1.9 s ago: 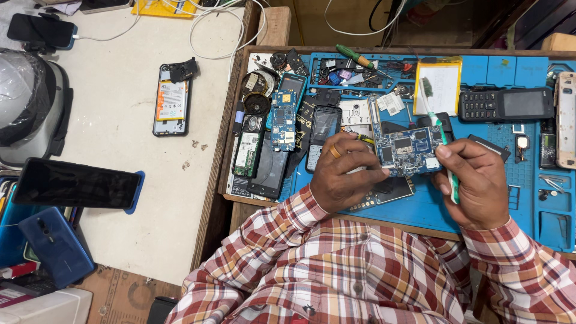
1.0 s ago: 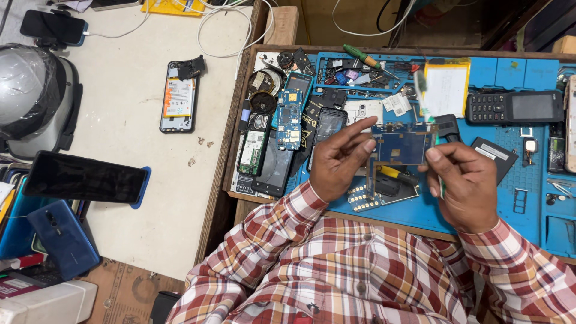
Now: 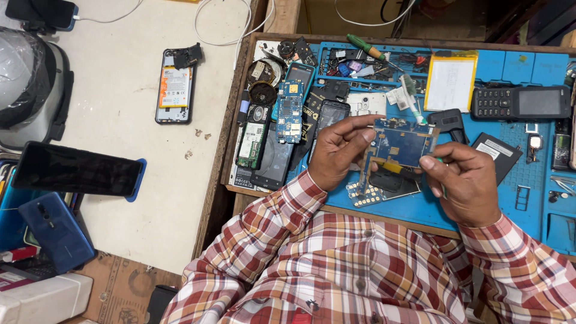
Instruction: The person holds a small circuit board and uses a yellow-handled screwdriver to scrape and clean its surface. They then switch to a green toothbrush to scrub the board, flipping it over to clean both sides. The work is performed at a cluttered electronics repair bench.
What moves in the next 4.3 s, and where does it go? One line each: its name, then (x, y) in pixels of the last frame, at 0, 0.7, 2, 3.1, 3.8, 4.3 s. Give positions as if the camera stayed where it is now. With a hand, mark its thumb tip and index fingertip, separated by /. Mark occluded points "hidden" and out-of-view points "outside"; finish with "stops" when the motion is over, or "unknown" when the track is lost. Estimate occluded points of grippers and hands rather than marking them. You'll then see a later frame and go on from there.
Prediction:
blue L-shaped circuit board: (401, 146) (394, 153) (393, 157) (395, 161) (398, 138) (373, 122)
green and white toothbrush: (420, 120) (413, 125) (408, 131) (411, 133) (438, 123) (444, 122)
left hand: (369, 135)/(380, 119) (382, 147)/(389, 126) (380, 149)/(389, 130) (384, 154)/(391, 134) (379, 152)/(382, 111) (371, 136)/(355, 106)
right hand: (428, 161)/(423, 160) (420, 161)/(416, 166) (424, 170)/(417, 172) (415, 177)/(423, 177) (448, 150)/(432, 153) (431, 159)/(429, 153)

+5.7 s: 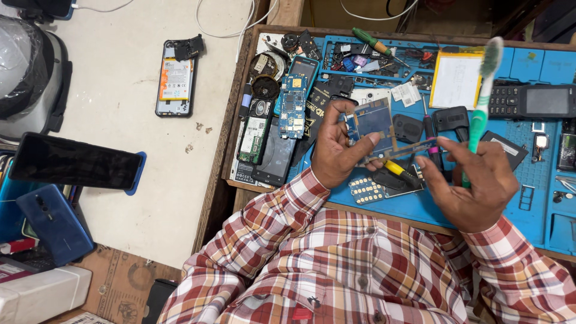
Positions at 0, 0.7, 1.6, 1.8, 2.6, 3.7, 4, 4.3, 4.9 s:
blue L-shaped circuit board: (374, 126) (380, 139) (382, 140) (370, 123) (353, 106) (380, 101) (375, 96) (376, 97) (389, 106)
green and white toothbrush: (480, 112) (422, 119) (418, 120) (456, 116) (419, 138) (396, 140) (408, 141) (407, 141) (456, 119)
left hand: (373, 137)/(358, 112) (382, 148)/(367, 125) (384, 149)/(369, 124) (371, 131)/(357, 109) (349, 115)/(335, 97) (349, 115)/(368, 99) (367, 135)/(366, 94) (370, 130)/(371, 96) (374, 139)/(378, 104)
right hand: (420, 160)/(443, 137) (405, 162)/(409, 148) (408, 164)/(410, 152) (432, 158)/(432, 144) (438, 156)/(434, 143) (410, 160)/(405, 135) (429, 162)/(419, 136) (428, 160)/(419, 136) (473, 139)/(471, 114)

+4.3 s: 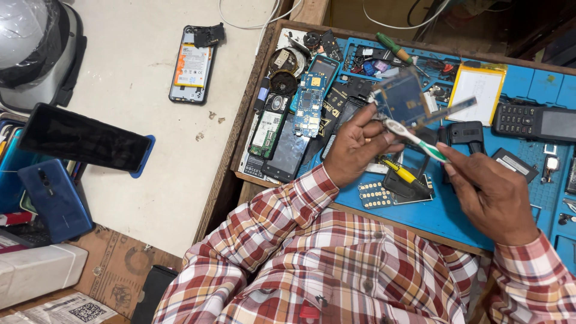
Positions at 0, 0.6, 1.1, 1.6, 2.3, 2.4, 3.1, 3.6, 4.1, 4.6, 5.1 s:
blue L-shaped circuit board: (402, 101) (415, 112) (432, 151) (418, 163) (422, 161) (430, 158) (421, 174) (419, 175) (426, 169) (418, 172) (416, 174)
green and white toothbrush: (429, 148) (484, 130) (480, 119) (442, 132) (443, 130) (449, 125) (485, 127) (466, 133) (472, 128) (460, 130) (458, 132)
left hand: (393, 134)/(396, 100) (395, 142)/(403, 109) (399, 151)/(414, 132) (400, 151)/(415, 142) (405, 150)/(418, 141) (409, 157)/(420, 142) (412, 165)/(420, 157) (414, 167)/(420, 162) (410, 157)/(415, 128) (409, 151)/(412, 134) (406, 150)/(411, 141)
right hand: (448, 169)/(443, 144) (500, 152)/(501, 127) (475, 158)/(461, 149) (435, 176)/(434, 170) (444, 167)/(435, 169) (455, 163)/(440, 163) (449, 171)/(461, 161) (446, 173)/(453, 160) (454, 166)/(460, 158) (453, 168)/(458, 163) (449, 173)/(452, 163)

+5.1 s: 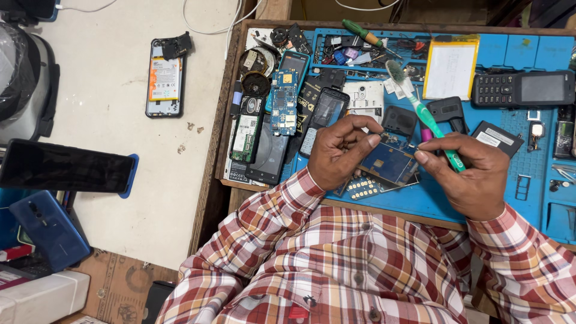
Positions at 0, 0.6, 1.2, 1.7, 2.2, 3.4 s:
blue L-shaped circuit board: (389, 161) (389, 161) (405, 156) (403, 140) (412, 129) (407, 137)
green and white toothbrush: (425, 114) (422, 116) (445, 125) (431, 138) (487, 92) (426, 110)
left hand: (375, 139)/(379, 129) (377, 140)/(383, 131) (389, 160)/(395, 140) (370, 131)/(381, 111) (370, 134)/(370, 104) (373, 131)/(387, 114)
right hand: (421, 156)/(423, 146) (420, 157)/(420, 144) (431, 166)/(435, 154) (437, 160)/(429, 156) (452, 138)/(460, 125) (443, 139)/(434, 143)

